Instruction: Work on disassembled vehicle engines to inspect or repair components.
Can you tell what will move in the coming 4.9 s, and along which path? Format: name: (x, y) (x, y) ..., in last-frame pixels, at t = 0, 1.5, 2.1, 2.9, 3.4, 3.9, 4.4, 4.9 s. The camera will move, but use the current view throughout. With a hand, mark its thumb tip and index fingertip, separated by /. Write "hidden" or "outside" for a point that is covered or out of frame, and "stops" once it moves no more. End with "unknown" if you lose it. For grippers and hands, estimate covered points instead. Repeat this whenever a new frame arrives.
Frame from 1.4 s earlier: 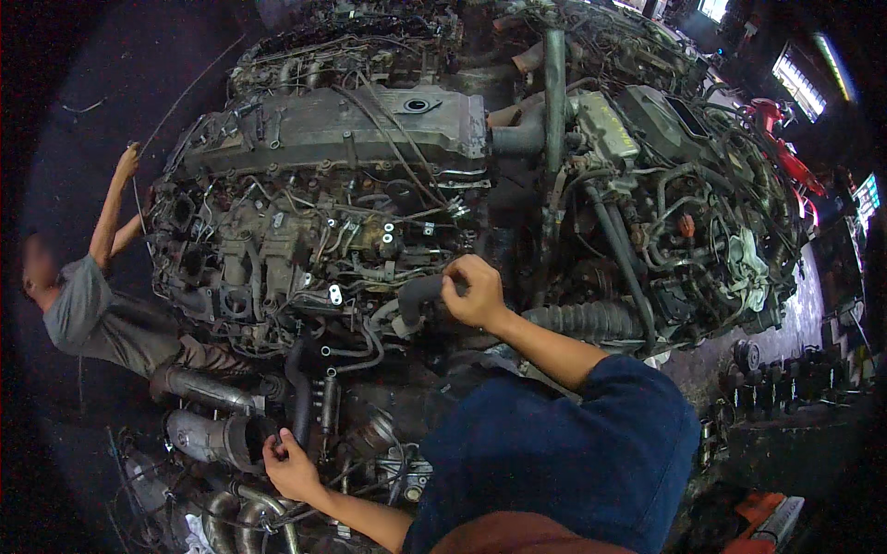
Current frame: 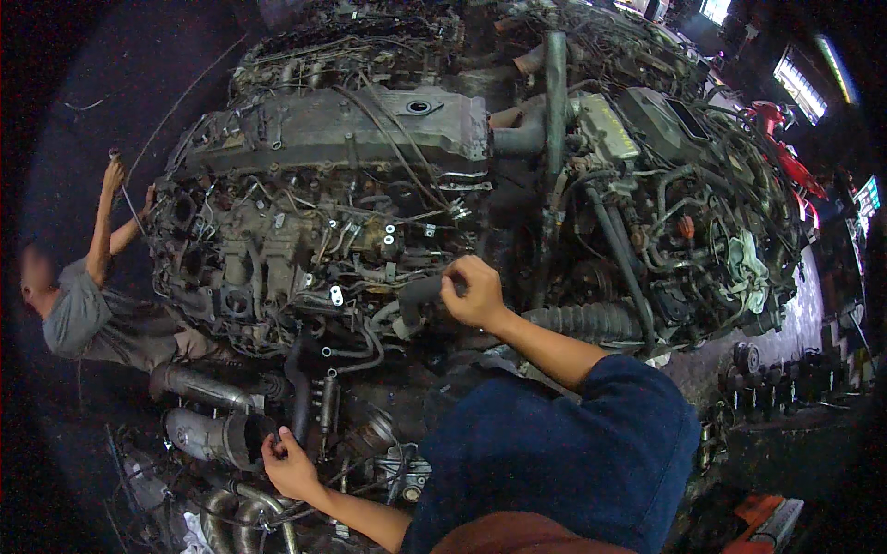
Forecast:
right hand: (448, 280)/(453, 277) (461, 264)/(461, 259) (460, 265)/(461, 262) (460, 266)/(460, 262) (458, 264)/(459, 260) (466, 249)/(467, 245) (465, 255)/(466, 251) (462, 256)/(464, 254)

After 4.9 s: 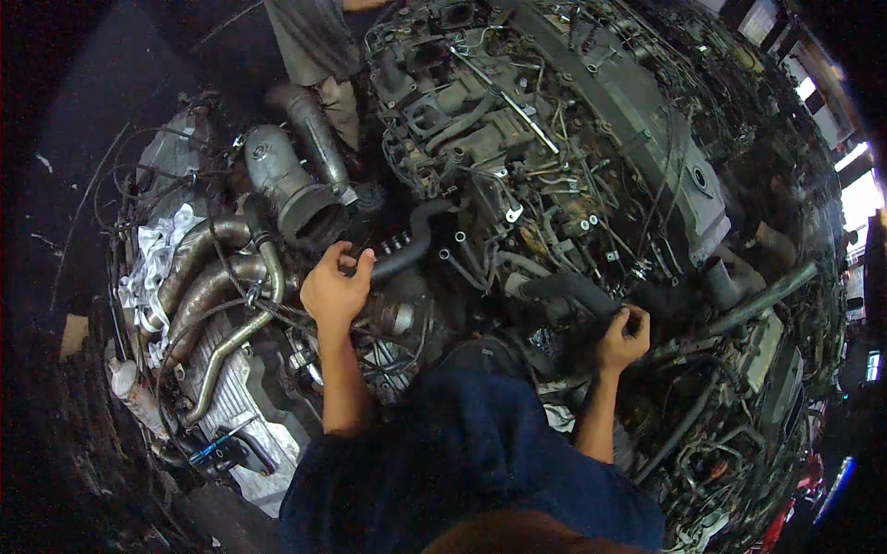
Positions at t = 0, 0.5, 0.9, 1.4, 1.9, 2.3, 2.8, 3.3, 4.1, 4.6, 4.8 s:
left hand: (369, 254)/(346, 247) (349, 246)/(316, 233) stops

